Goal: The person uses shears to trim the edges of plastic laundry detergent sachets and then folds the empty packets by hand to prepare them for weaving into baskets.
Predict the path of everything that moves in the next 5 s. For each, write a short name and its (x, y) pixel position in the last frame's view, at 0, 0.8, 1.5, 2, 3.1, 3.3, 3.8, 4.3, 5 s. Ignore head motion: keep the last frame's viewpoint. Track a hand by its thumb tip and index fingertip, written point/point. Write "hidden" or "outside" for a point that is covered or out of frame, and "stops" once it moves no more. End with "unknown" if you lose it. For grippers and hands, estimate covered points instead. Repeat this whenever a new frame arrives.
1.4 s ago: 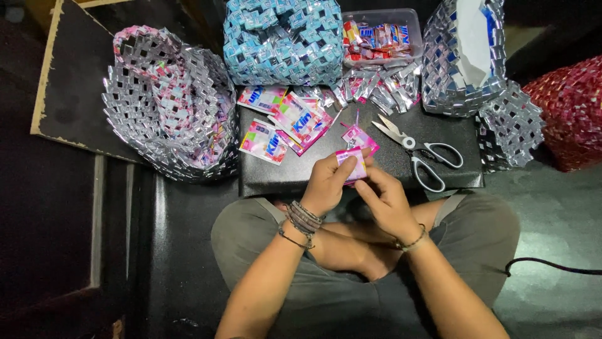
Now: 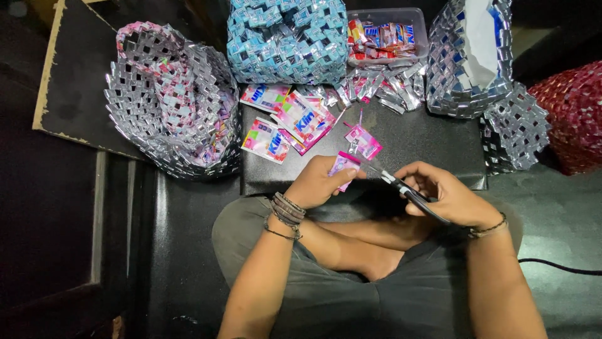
grey-handled shears: (403, 189) (397, 187) (396, 188) (394, 187) (417, 148) stops
pink Klin sachet with silver lining: (345, 169) (350, 174) (352, 174) (355, 175) (345, 152) (357, 150) (362, 150) (359, 155) (360, 163)
left hand: (357, 169)/(354, 182) (362, 178)/(364, 184) (364, 178)/(362, 187) (368, 180)/(362, 191) (350, 156)/(362, 148) (351, 157)/(367, 151) (346, 158)/(356, 145) (348, 160)/(361, 137) (344, 155)/(349, 145)
right hand: (401, 211)/(394, 178) (395, 212)/(390, 182) (397, 208)/(391, 184) (395, 208)/(391, 184) (423, 167)/(426, 148) (380, 159)/(373, 144) (384, 155)/(378, 158) (370, 159)/(369, 156) (353, 188)/(369, 175)

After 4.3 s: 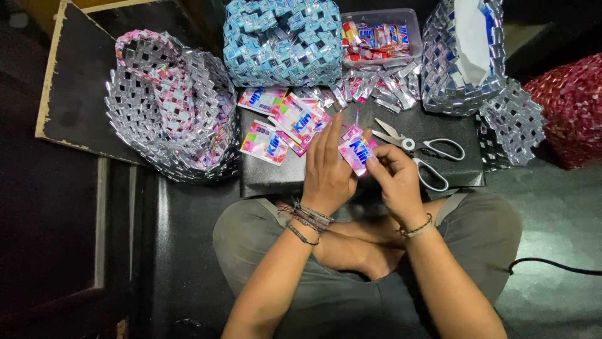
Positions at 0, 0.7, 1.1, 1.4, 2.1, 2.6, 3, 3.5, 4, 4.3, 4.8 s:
pink Klin sachet with silver lining: (357, 154) (357, 163) (359, 166) (360, 165) (355, 193) (369, 228) (371, 200) (356, 187) (348, 193) (359, 189) (360, 199)
left hand: (345, 160)/(358, 137) (341, 156)/(346, 146) (349, 158)/(354, 149) (350, 164)/(355, 158) (350, 195)/(347, 193) (355, 216)/(358, 227) (365, 190)/(368, 202) (348, 178)/(356, 183) (351, 179)/(347, 189) (353, 185)/(351, 183) (347, 189)/(352, 195)
right hand: (367, 158)/(366, 155) (351, 187)/(366, 174) (360, 192)/(368, 175) (360, 175)/(371, 149) (362, 194)/(359, 194) (381, 221)/(387, 233) (373, 196)/(361, 165) (366, 184)/(364, 148) (358, 192)/(346, 158) (367, 186)/(354, 152) (371, 193)/(351, 156)

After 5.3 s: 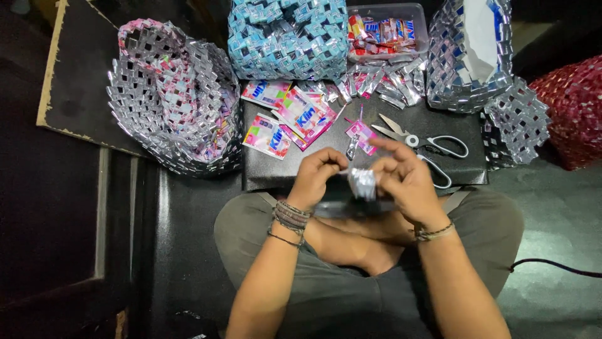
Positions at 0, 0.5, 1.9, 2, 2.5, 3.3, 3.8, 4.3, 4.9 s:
pink Klin sachet with silver lining: (362, 183) (355, 155) (348, 156) (348, 149) (350, 152) (343, 153) (336, 154) (319, 151) (325, 148)
small folded silver foil strip: (352, 147) (352, 147) (352, 147) (352, 147) (352, 147) (352, 147) (352, 147) (354, 129) (350, 123)
left hand: (338, 169)/(348, 165) (353, 161)/(340, 151) (345, 157)/(341, 160) (350, 159)/(347, 154) (341, 156)/(350, 159) (332, 153)/(340, 152) (322, 146)/(325, 150) (309, 141)/(315, 143) (315, 143)/(315, 138)
right hand: (374, 179)/(371, 140) (369, 156)/(377, 132) (362, 160)/(364, 130) (364, 157)/(366, 125) (352, 167)/(350, 137) (356, 160)/(362, 136) (361, 160)/(366, 139) (348, 167)/(348, 149) (346, 169)/(347, 150)

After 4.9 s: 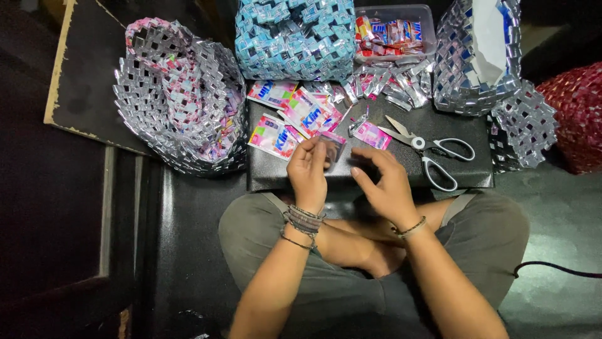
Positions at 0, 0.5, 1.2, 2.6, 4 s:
pink Klin sachet with silver lining: (331, 149) (357, 153) (356, 161) (357, 164) (363, 163)
left hand: (322, 143)/(321, 139) (346, 154)/(344, 152) (347, 156)/(347, 152) (354, 163)/(356, 160) (354, 162)/(355, 166)
right hand: (353, 170)/(353, 151) (351, 158)/(354, 144) (361, 155)/(360, 150) (373, 165)/(362, 160) (363, 160)/(364, 164)

